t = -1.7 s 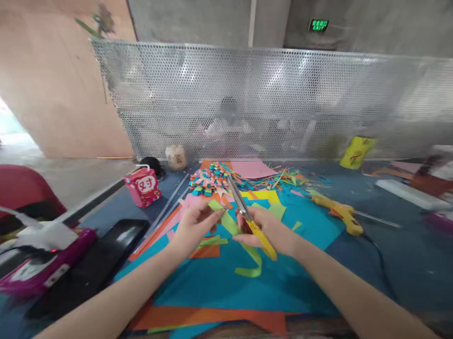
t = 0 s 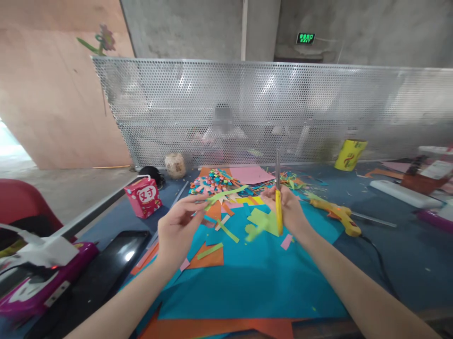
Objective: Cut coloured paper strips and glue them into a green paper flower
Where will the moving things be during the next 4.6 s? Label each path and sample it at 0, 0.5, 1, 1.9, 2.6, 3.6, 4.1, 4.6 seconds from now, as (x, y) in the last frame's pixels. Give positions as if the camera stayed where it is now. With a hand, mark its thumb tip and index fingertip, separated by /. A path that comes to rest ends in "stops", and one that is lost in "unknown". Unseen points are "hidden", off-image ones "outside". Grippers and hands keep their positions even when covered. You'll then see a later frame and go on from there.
yellow-handled scissors: (278, 193) (273, 195) (297, 183) (287, 186) (267, 205) (255, 225) stops
long green paper strip: (223, 195) hidden hidden hidden (235, 208) (209, 194) stops
notched green paper sheet: (262, 223) (253, 217) (268, 215) (267, 214) (261, 219) hidden hidden hidden
left hand: (206, 210)/(208, 210) (234, 244)/(245, 248) (273, 317)/(287, 273) (228, 264)/(234, 233) (236, 220)/(235, 222) (210, 199)/(209, 200) stops
right hand: (259, 197)/(267, 196) (249, 207)/(259, 203) (273, 184)/(280, 186) (266, 191)/(272, 191) (250, 214)/(254, 205) (243, 232)/(251, 231) (243, 234)/(251, 234) (243, 235)/(256, 234)

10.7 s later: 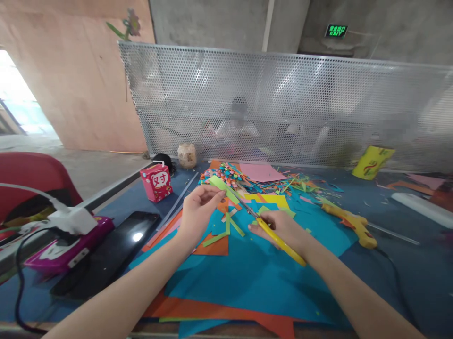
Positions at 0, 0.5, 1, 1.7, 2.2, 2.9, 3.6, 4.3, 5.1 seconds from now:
left hand: (225, 192)/(221, 193) (226, 193)/(222, 194) (217, 184)/(219, 192) (222, 189)/(218, 193) stops

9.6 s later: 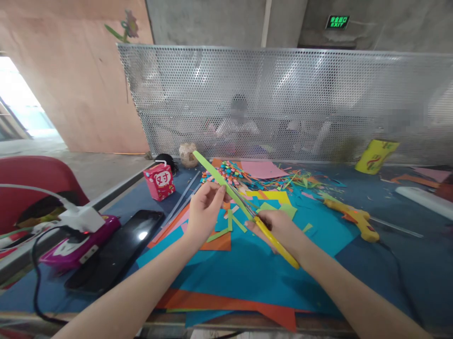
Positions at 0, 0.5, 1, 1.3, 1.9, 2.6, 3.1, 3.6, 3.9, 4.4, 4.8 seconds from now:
yellow-handled scissors: (260, 222) (259, 222) (260, 222) (260, 222) (260, 221) (261, 223) (260, 223) (261, 223) (266, 215) (283, 185) (303, 157)
long green paper strip: (224, 185) (226, 185) (229, 186) (231, 187) (235, 188) (235, 193) (237, 197) (241, 203) (245, 207) (229, 223) (231, 220)
left hand: (226, 188)/(226, 196) (230, 190)/(229, 198) (233, 192)/(231, 200) (235, 194)/(233, 202) (240, 199)/(238, 207) (229, 187)/(230, 195) (231, 191)/(232, 201) (236, 196)/(236, 205) (238, 196)/(238, 206) (223, 198)/(223, 204) (227, 200)/(228, 207)
right hand: (245, 226)/(265, 232) (245, 225)/(262, 231) (244, 224)/(261, 230) (244, 223)/(261, 230) (245, 221)/(260, 228) (245, 225)/(260, 231) (244, 225)/(260, 231) (245, 224)/(262, 229) (250, 216)/(265, 226) (270, 180)/(277, 198) (294, 155)/(307, 162)

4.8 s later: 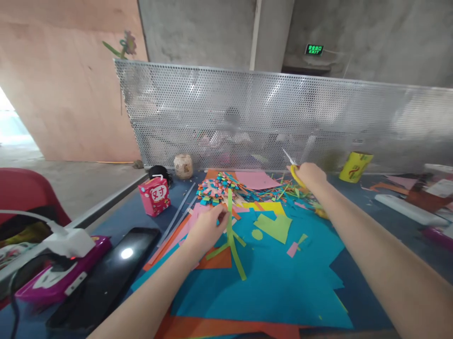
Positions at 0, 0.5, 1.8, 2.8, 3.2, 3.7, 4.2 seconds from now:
yellow-handled scissors: (294, 169) (296, 175) (276, 245) (283, 219) (283, 220) (282, 221) (280, 220)
long green paper strip: (231, 235) (236, 234) (230, 207) (234, 204) stops
left hand: (227, 214)/(228, 221) (232, 210)/(233, 217) (226, 205)/(229, 208) (232, 210)/(234, 214) (233, 213)/(235, 216) stops
right hand: (287, 168)/(298, 174) (291, 175)/(299, 177) (265, 256)/(283, 246) (275, 228)/(284, 222) (276, 229)/(282, 220) (275, 229)/(278, 218) (273, 231)/(286, 224)

